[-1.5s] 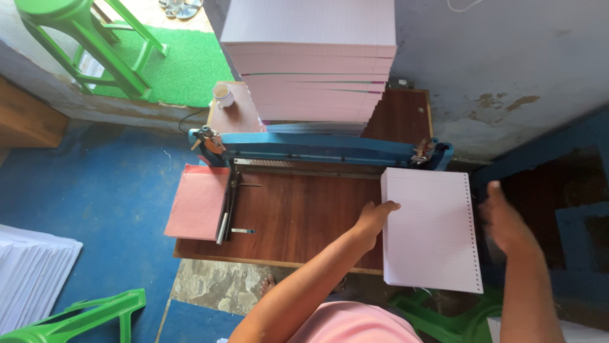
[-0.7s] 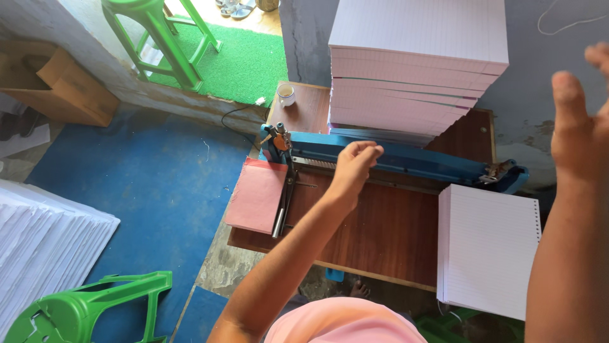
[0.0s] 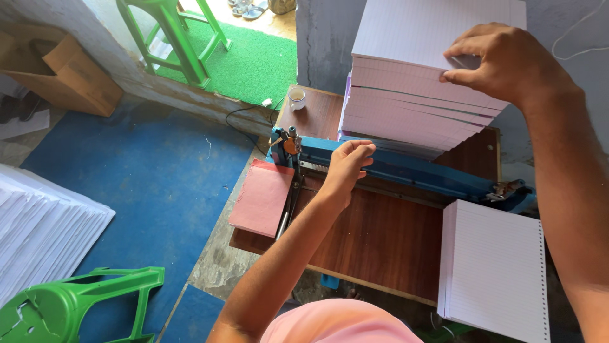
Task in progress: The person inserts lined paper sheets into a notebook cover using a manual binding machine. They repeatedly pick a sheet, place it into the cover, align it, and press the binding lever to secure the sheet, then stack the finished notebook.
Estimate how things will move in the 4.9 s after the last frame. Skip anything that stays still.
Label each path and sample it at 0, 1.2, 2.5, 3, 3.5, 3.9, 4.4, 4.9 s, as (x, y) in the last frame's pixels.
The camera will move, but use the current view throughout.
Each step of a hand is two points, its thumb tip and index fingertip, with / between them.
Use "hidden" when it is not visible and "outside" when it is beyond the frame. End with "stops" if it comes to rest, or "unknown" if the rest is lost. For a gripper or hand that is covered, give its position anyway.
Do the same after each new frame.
bunch of lined sheets with teal and purple cover: (438, 30) (440, 20) (467, 19) (502, 16) (439, 149) (381, 201) (372, 204) (373, 202)
left hand: (371, 146)/(372, 144) (376, 78)/(369, 61) (375, 19)/(380, 12) outside (350, 117)/(355, 107) (329, 184)/(332, 175) (324, 195)/(326, 179) (324, 189)/(328, 185)
right hand: (445, 78)/(455, 54) (455, 57)/(460, 53) (574, 46)/(567, 34) outside (549, 146)/(550, 138) (443, 207)/(445, 198) (427, 214)/(427, 200) (419, 210)/(418, 206)

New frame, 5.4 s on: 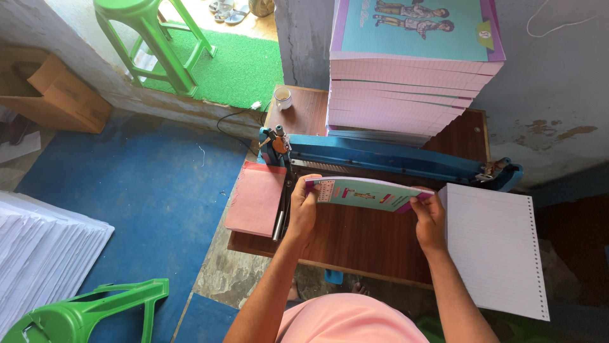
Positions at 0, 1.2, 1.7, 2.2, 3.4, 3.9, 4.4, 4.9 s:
bunch of lined sheets with teal and purple cover: (366, 193) (365, 192) (366, 196) (366, 197) (358, 210) (356, 205) (343, 202) (338, 201)
left hand: (317, 186)/(320, 180) (317, 183)/(320, 182) (315, 186)/(316, 182) (314, 188)/(317, 185) (306, 198)/(318, 209) (316, 192)/(319, 195) (335, 227)/(337, 229) (317, 212)/(314, 220)
right hand: (414, 198)/(412, 191) (413, 197)/(410, 194) (425, 202)/(421, 196) (439, 197)/(425, 198) (402, 234)/(406, 227) (398, 224)/(400, 220) (386, 220)/(386, 216) (382, 217)/(381, 215)

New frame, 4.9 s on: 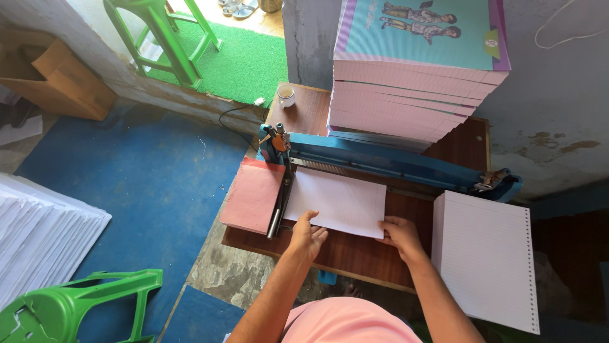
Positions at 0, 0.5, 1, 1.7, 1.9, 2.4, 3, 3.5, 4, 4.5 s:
left hand: (314, 212)/(311, 219) (308, 211)/(306, 215) (310, 211)/(309, 218) (317, 210)/(313, 218) (316, 211)/(313, 219) (316, 212)/(314, 220) (315, 213)/(312, 220) (311, 222)/(314, 223) (329, 243)/(340, 224) (337, 216)/(346, 207)
right hand: (379, 220)/(378, 218) (370, 217)/(372, 218) (372, 215)/(376, 214) (373, 208)/(387, 201) (372, 209)/(388, 201) (372, 212)/(387, 202) (380, 215)/(386, 200) (380, 221)/(390, 207) (382, 229)/(393, 217) (396, 216)/(406, 207)

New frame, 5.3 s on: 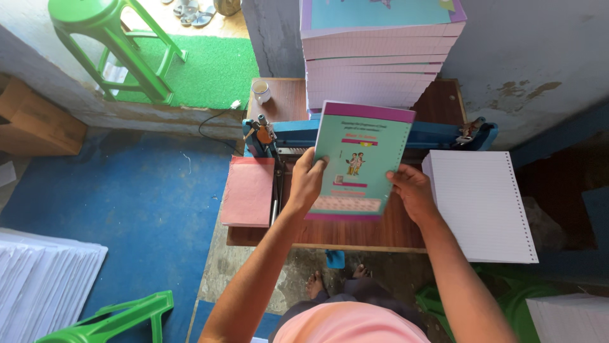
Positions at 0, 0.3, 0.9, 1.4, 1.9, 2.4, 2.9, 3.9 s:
bunch of lined sheets with teal and purple cover: (359, 162) (373, 179) (450, 211) (472, 213) (471, 212) (469, 212) stops
left hand: (326, 157)/(328, 155) (342, 173)/(345, 169) (416, 207)/(412, 206) (442, 207)/(434, 202) (439, 205)/(428, 203) (449, 201)/(431, 201) (458, 203)/(412, 202) (433, 220)/(413, 200)
right hand: (390, 174)/(388, 167) (411, 183)/(409, 176) (487, 210)/(485, 206) (507, 212)/(507, 208) (502, 210)/(509, 201) (512, 192)/(500, 199) (511, 191)/(503, 203) (474, 185)/(502, 161)

